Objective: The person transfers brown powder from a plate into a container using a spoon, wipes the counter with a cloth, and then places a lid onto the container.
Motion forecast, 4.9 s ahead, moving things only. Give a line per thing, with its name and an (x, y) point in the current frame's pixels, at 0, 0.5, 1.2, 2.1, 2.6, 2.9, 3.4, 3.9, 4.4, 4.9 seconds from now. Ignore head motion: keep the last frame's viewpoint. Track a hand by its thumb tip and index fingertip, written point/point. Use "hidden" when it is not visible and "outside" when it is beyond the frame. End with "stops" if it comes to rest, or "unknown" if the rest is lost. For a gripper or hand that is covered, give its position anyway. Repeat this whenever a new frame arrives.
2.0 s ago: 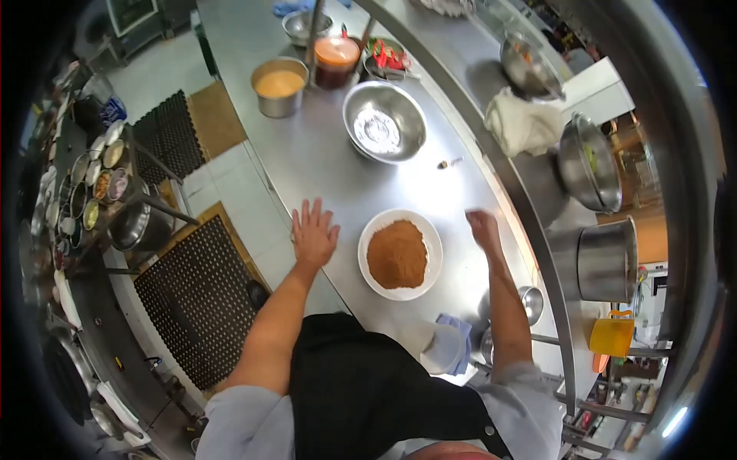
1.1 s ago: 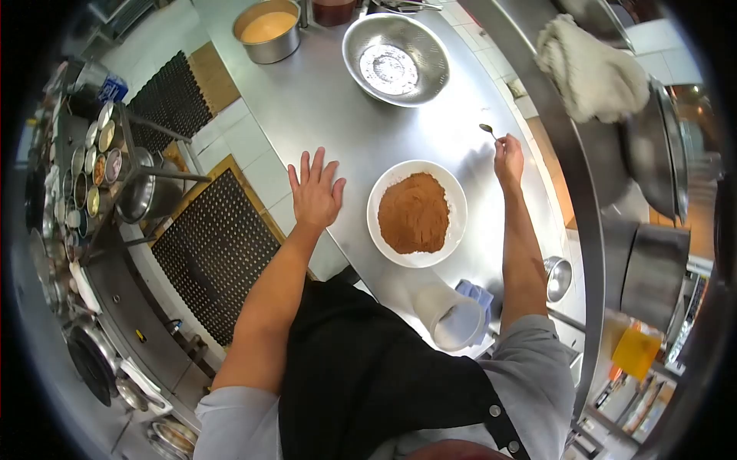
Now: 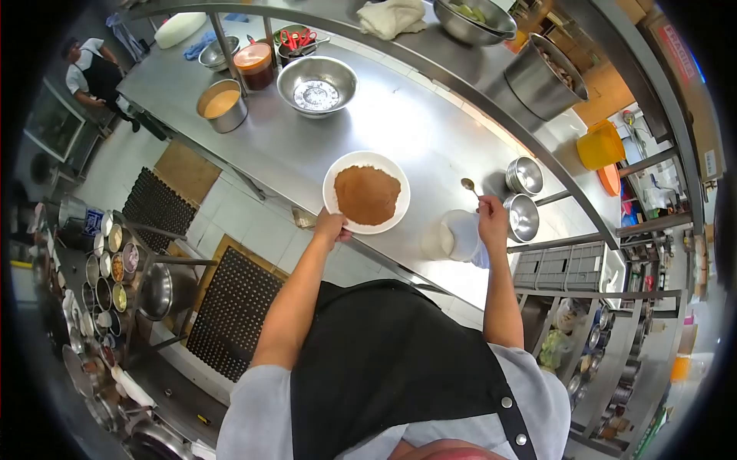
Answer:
white plate of brown powder: (366, 192) (362, 228) (389, 223) (399, 222) (395, 218) (408, 217) (412, 212) (412, 207) stops
small metal spoon: (473, 190) (472, 202) (446, 204) (460, 216) (472, 220) (464, 195) (459, 212) (479, 215) (458, 206) (477, 217)
left hand: (346, 217)/(343, 207) (353, 264)/(342, 242) (377, 265)/(359, 235) (387, 261)/(368, 230) (379, 258)/(359, 226) (385, 256)/(368, 224) (391, 249)/(371, 216) (390, 243)/(372, 211) stops
right hand: (482, 201)/(480, 197) (467, 204)/(464, 202) (451, 193)/(444, 190) (459, 203)/(453, 201) (470, 210)/(465, 207) (466, 189)/(462, 187) (459, 203)/(453, 202) (475, 206)/(470, 203) (457, 197)/(451, 196) (473, 207)/(467, 205)

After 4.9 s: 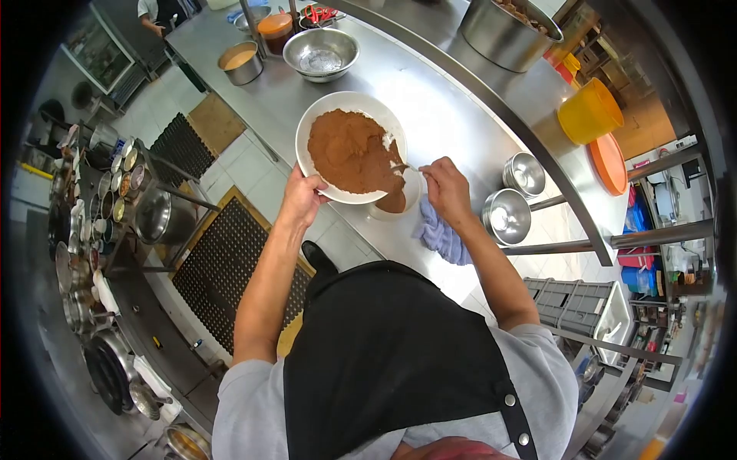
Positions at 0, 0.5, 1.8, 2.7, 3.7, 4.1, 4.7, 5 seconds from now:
small metal spoon: (409, 168) (390, 136) (397, 159) (386, 152) (404, 131) (403, 173) (373, 160) (377, 167)
right hand: (427, 171)/(421, 168) (409, 139)/(404, 137) (414, 161)/(409, 160) (405, 156)/(399, 153) (420, 138)/(416, 136) (419, 175)/(414, 172) (399, 161)/(390, 156) (404, 167)/(391, 162)

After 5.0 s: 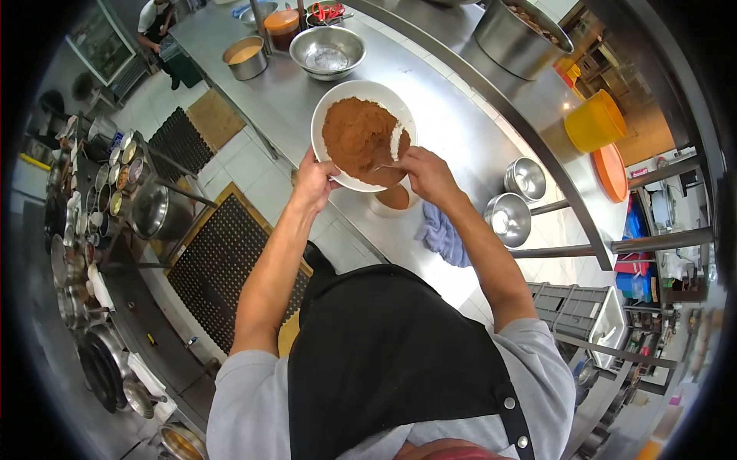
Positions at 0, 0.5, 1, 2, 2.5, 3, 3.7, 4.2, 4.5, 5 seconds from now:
small metal spoon: (383, 167) (404, 150) (399, 168) (409, 158) (415, 161) (412, 167) (410, 164) (401, 158) (377, 160) (412, 151)
right hand: (410, 168)/(398, 163) (426, 154)/(420, 152) (421, 170)/(415, 168) (427, 163)/(418, 159) (435, 166)/(428, 163) (431, 170)/(424, 168) (428, 167)/(420, 165) (425, 162)/(418, 156) (404, 163)/(394, 156) (431, 155)/(425, 152)

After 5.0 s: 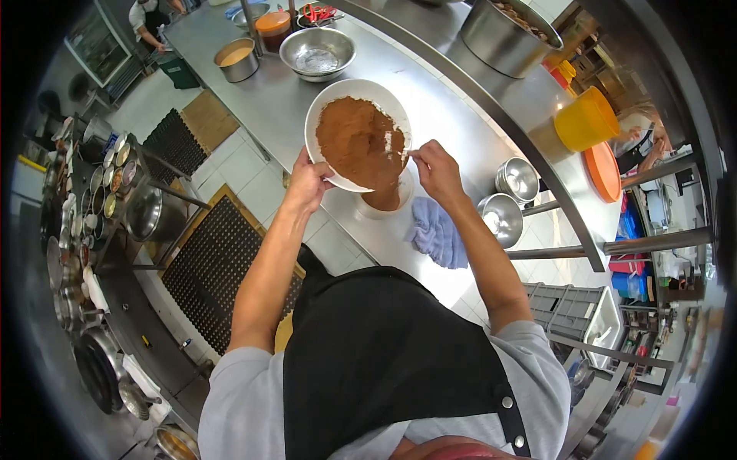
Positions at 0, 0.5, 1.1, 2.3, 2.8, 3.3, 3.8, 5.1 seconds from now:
small metal spoon: (398, 153) (400, 167) (401, 132) (400, 124) (392, 162) (404, 167) (408, 128) (394, 158)
right hand: (418, 157)/(411, 153) (413, 166)/(407, 164) (422, 137)/(415, 132) (417, 128)/(410, 124) (417, 166)/(410, 162) (421, 171)/(414, 167) (426, 136)/(421, 132) (410, 159)/(405, 156)

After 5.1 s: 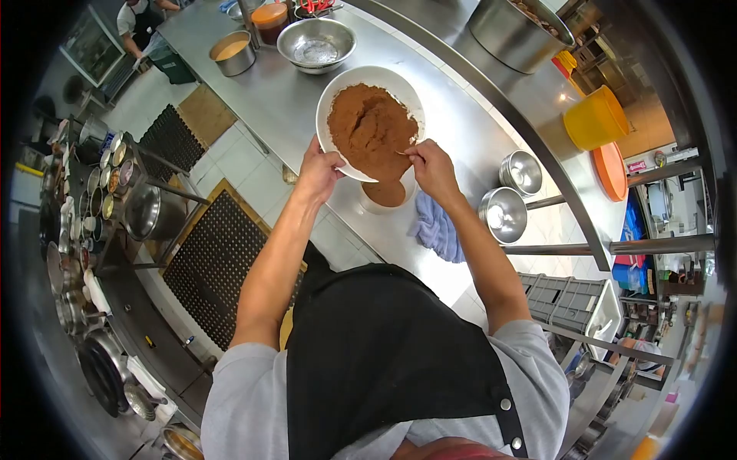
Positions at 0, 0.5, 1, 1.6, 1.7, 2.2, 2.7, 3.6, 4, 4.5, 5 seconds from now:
small metal spoon: (397, 153) (406, 160) (399, 135) (413, 157) (417, 140) (408, 157) (413, 142) (390, 136) (398, 156) (406, 159) (405, 147)
right hand: (414, 154)/(409, 151) (427, 161)/(420, 156) (420, 139)/(414, 136) (432, 159)/(424, 157) (436, 149)/(429, 145) (428, 157)/(421, 153) (427, 143)/(420, 141) (412, 141)/(406, 136) (414, 156)/(406, 152) (427, 158)/(419, 154) (422, 149)/(416, 146)

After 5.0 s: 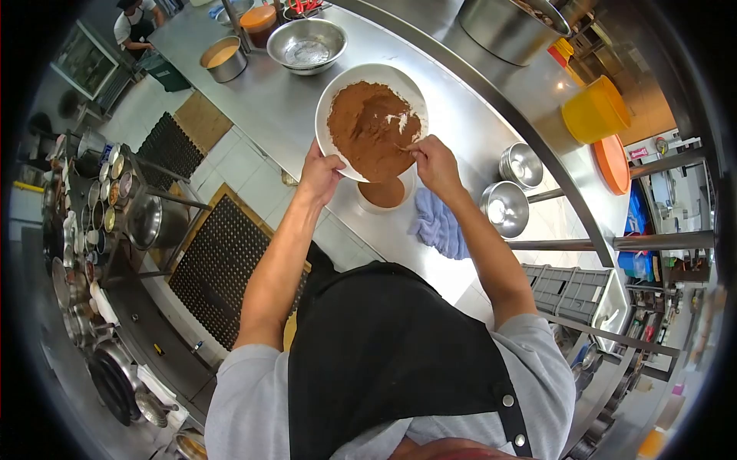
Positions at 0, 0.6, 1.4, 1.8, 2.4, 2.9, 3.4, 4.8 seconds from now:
small metal spoon: (401, 147) (418, 140) (391, 104) (413, 118) (406, 166) (408, 107) (403, 166) (409, 169)
right hand: (417, 148)/(411, 145) (437, 148)/(429, 144) (413, 109)/(406, 104) (432, 124)/(425, 121) (422, 169)/(415, 165) (425, 115)/(419, 112) (418, 166)/(411, 162) (427, 168)/(421, 164)

